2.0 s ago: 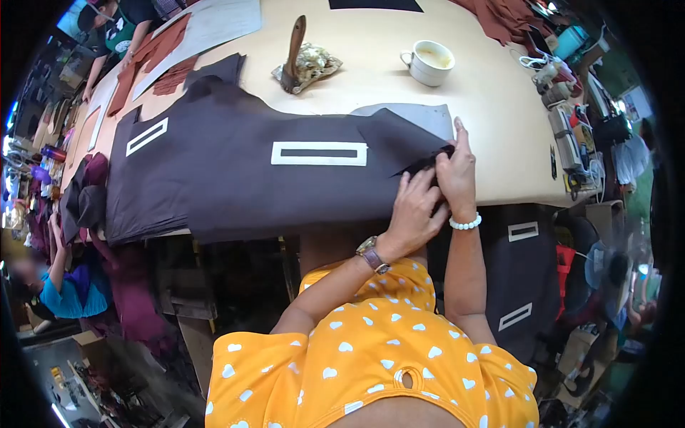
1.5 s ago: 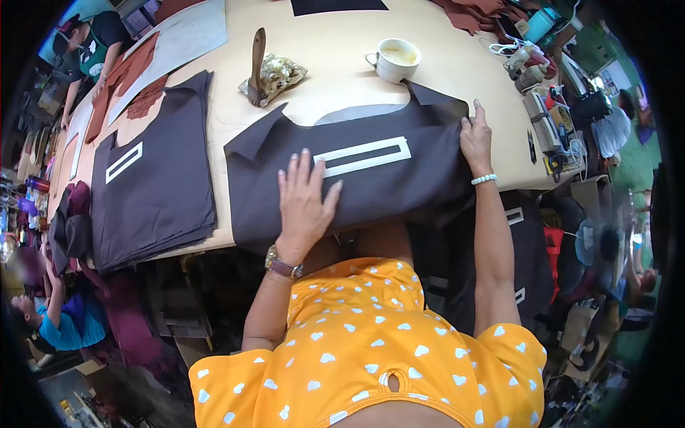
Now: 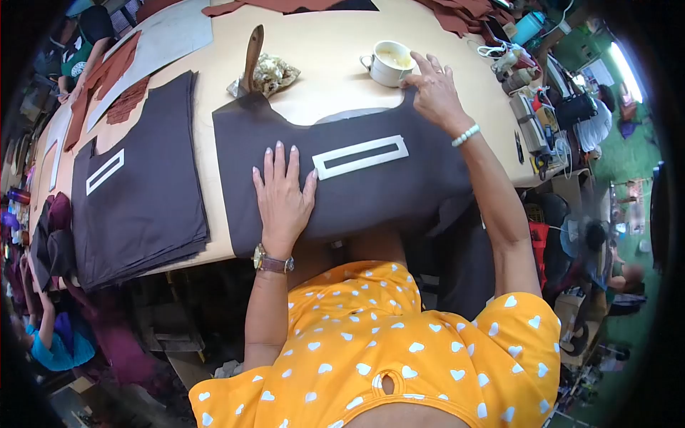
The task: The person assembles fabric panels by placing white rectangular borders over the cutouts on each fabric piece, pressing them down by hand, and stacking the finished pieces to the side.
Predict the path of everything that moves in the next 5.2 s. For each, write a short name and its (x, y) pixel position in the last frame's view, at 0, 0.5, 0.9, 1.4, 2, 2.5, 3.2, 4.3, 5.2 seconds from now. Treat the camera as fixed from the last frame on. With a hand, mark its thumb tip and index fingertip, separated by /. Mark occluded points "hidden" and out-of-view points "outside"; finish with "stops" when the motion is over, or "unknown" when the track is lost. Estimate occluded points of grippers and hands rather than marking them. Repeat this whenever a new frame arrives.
dark fabric panel with white rectangular border: (359, 182) (353, 188) (353, 188) (353, 188) (353, 188) (353, 188) (367, 187) (495, 339) (499, 270)
right hand: (420, 90)/(405, 84) (413, 164)/(396, 140) (406, 173)/(403, 145) (410, 164)/(392, 136) (362, 176)/(346, 147) (342, 183)/(316, 161) (455, 128)/(473, 114) (546, 336)/(556, 328) (542, 226)/(553, 221)

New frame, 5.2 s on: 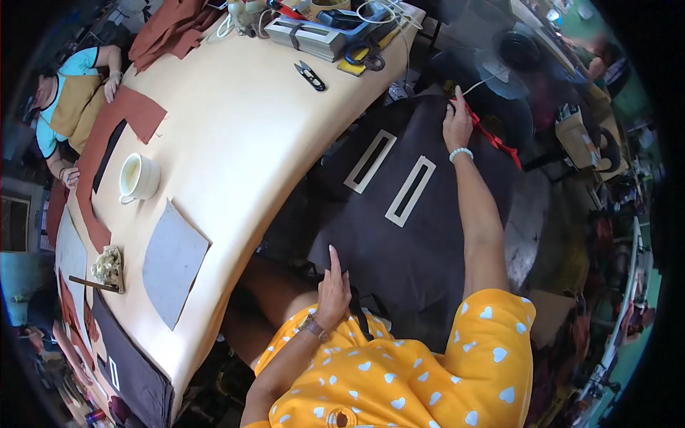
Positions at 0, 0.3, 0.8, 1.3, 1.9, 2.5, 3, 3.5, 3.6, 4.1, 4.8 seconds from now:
dark fabric panel with white rectangular border: (132, 372) (132, 372) (132, 372) (132, 372) (130, 384) (130, 384) (128, 386) (130, 386) (129, 387) (127, 391) (125, 394)
left hand: (347, 277)/(329, 246) (348, 272)/(332, 243) (302, 282)/(284, 256) (126, 365)/(122, 361) (133, 352)/(131, 351) (130, 359)/(132, 354) (132, 354)/(129, 352) (133, 360)/(133, 356) (133, 360)/(132, 355) (132, 360)/(132, 356) (139, 370)/(131, 359)
right hand: (447, 105)/(454, 87) (448, 118)/(449, 100) (339, 115)/(362, 84) (184, 257)/(165, 226) (186, 252)/(170, 224) stops

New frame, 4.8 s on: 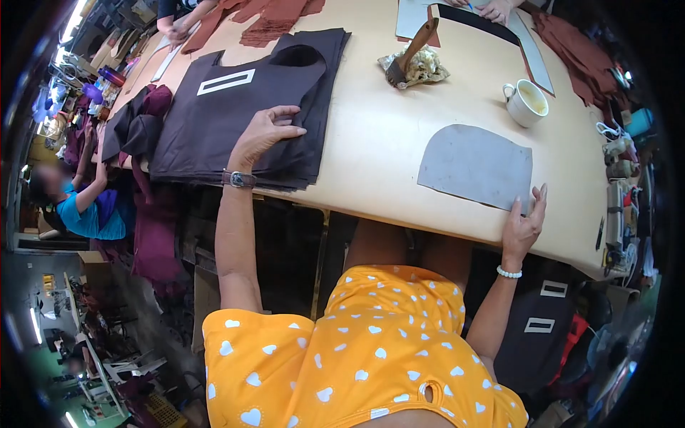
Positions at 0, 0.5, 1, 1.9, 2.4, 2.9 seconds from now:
dark fabric panel with white rectangular border: (230, 113) (232, 117) (232, 120) (233, 120) (224, 119) (260, 147)
left hand: (301, 132)/(299, 112) (297, 161)/(300, 123) (300, 172)/(303, 165) (295, 163)/(299, 157) (273, 126)/(280, 121) (372, 199)/(374, 193)

